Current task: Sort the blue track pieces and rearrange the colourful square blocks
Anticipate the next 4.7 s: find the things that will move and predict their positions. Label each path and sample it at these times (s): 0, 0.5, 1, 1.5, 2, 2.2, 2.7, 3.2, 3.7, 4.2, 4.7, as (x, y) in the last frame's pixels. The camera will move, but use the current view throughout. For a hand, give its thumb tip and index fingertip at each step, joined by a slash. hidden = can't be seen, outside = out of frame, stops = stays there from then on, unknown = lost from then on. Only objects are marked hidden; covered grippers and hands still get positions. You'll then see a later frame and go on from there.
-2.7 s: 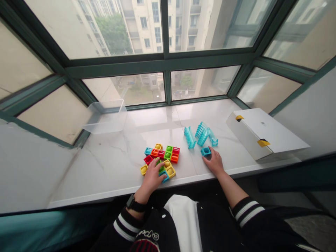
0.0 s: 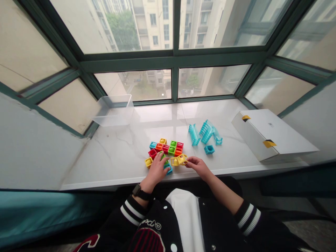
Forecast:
yellow square block: (182, 159) (179, 159) (181, 158) (179, 155) (180, 157) (181, 158) (180, 159) (184, 159) (199, 152) stops
left hand: (168, 168)/(169, 159) (172, 167)/(172, 158) (173, 164)/(172, 159) (177, 164)/(174, 152) (178, 163)/(174, 155) (180, 163)/(175, 156) (180, 166)/(178, 157) (181, 166)/(178, 160) (175, 162)/(174, 157) (171, 161)/(171, 156) (170, 160)/(170, 156)
right hand: (186, 163)/(186, 162) (182, 165)/(181, 164) (184, 163)/(184, 162) (183, 163)/(181, 160) (181, 164)/(183, 150) (181, 164)/(180, 153) (183, 164)/(182, 152) (181, 167)/(181, 152) (197, 156)/(200, 147) stops

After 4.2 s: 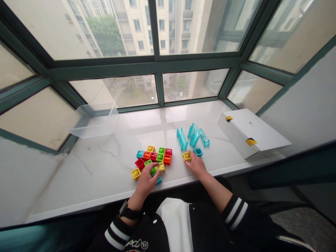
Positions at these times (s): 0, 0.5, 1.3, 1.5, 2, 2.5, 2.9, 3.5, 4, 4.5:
left hand: (159, 170)/(159, 165) (158, 169)/(158, 165) (158, 169)/(158, 166) (158, 169)/(158, 166) (158, 170)/(158, 166) (158, 170)/(158, 166) (148, 168)/(149, 163) (144, 176)/(145, 169) (155, 183)/(155, 172) (156, 182)/(155, 173)
right hand: (186, 161)/(188, 151) (186, 160)/(188, 151) (198, 153)/(200, 146) (197, 154)/(198, 147) (198, 155)/(197, 150) (197, 155)/(197, 150) (200, 152)/(198, 148) (167, 178)/(161, 174) (167, 179)/(162, 170) (169, 176)/(171, 173)

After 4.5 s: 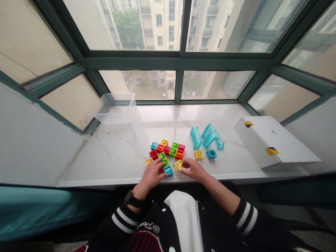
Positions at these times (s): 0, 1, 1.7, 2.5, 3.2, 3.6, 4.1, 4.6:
yellow square block: (178, 165) (179, 162) (181, 163) (191, 166) (204, 150) stops
left hand: (167, 174)/(167, 165) (179, 168)/(175, 157) (180, 168)/(177, 158) (186, 173)/(186, 162) (196, 159)/(194, 149) (196, 158)/(198, 147) (196, 157)/(198, 151) (197, 157)/(199, 152)
right hand: (181, 170)/(183, 168) (182, 168)/(181, 158) (181, 172)/(180, 156) (192, 172)/(188, 159) (204, 155)/(203, 147) (204, 156)/(202, 148) stops

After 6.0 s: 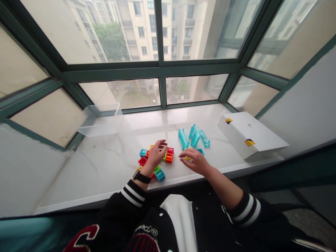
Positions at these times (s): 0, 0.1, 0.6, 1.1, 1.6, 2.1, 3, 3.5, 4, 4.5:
blue square block: (160, 176) (160, 176) (160, 176) (160, 176) (160, 176) (160, 176) (160, 176) (160, 175) (160, 175) (167, 170)
left hand: (167, 146)/(166, 141) (168, 142)/(167, 138) (169, 143)/(172, 140) (168, 141)/(168, 139) (147, 124)/(150, 127) (164, 135)/(165, 134) (147, 144)/(149, 142) (144, 173)/(144, 165) (150, 177)/(158, 171) (153, 176)/(158, 171)
right hand: (181, 159)/(180, 159) (170, 170)/(169, 169) (145, 186)/(147, 182) (130, 191)/(138, 189) (128, 208)/(141, 202) (128, 186)/(135, 184) (152, 169)/(154, 169) (160, 183)/(160, 171) (159, 182)/(158, 169) (166, 175)/(165, 165)

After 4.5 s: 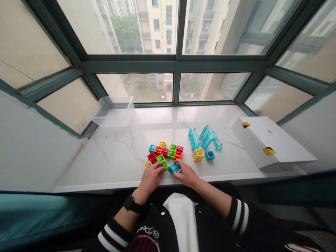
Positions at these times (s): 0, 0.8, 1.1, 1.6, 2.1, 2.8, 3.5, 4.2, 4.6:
blue square block: (175, 169) (176, 165) (178, 165) (181, 162) (199, 160) (217, 151) (212, 151) stops
left hand: (161, 172)/(166, 168) (174, 172)/(171, 161) (176, 168)/(172, 160) (178, 164)/(177, 158) (190, 168)/(189, 156) (219, 173)/(214, 158) (218, 167)/(211, 159) (217, 169)/(211, 158) (215, 172)/(211, 162)
right hand: (174, 173)/(173, 163) (181, 175)/(181, 158) (178, 176)/(178, 157) (178, 170)/(181, 153) (193, 168)/(197, 153) (212, 155)/(217, 146) (208, 156)/(211, 147) stops

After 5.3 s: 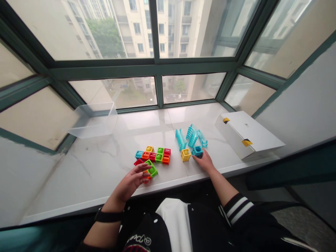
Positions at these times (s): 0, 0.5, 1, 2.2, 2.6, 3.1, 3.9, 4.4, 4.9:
green square block: (153, 172) (153, 172) (153, 172) (156, 172) (166, 170) (161, 166) (163, 166) (170, 167) (191, 167)
left hand: (144, 173)/(147, 165) (136, 168)/(134, 165) (137, 169)/(135, 162) (153, 178)/(154, 168) (152, 178)/(155, 167) (163, 173)/(158, 160) (163, 171)/(160, 163) (170, 174)/(169, 164) (165, 170)/(166, 164)
right hand: (193, 155)/(198, 148) (194, 156)/(198, 149) (202, 159)/(203, 148) (163, 179)/(158, 175) (172, 173)/(170, 172) (170, 176)/(164, 168) (170, 177)/(162, 166) (171, 174)/(168, 159) (190, 173)/(191, 160)

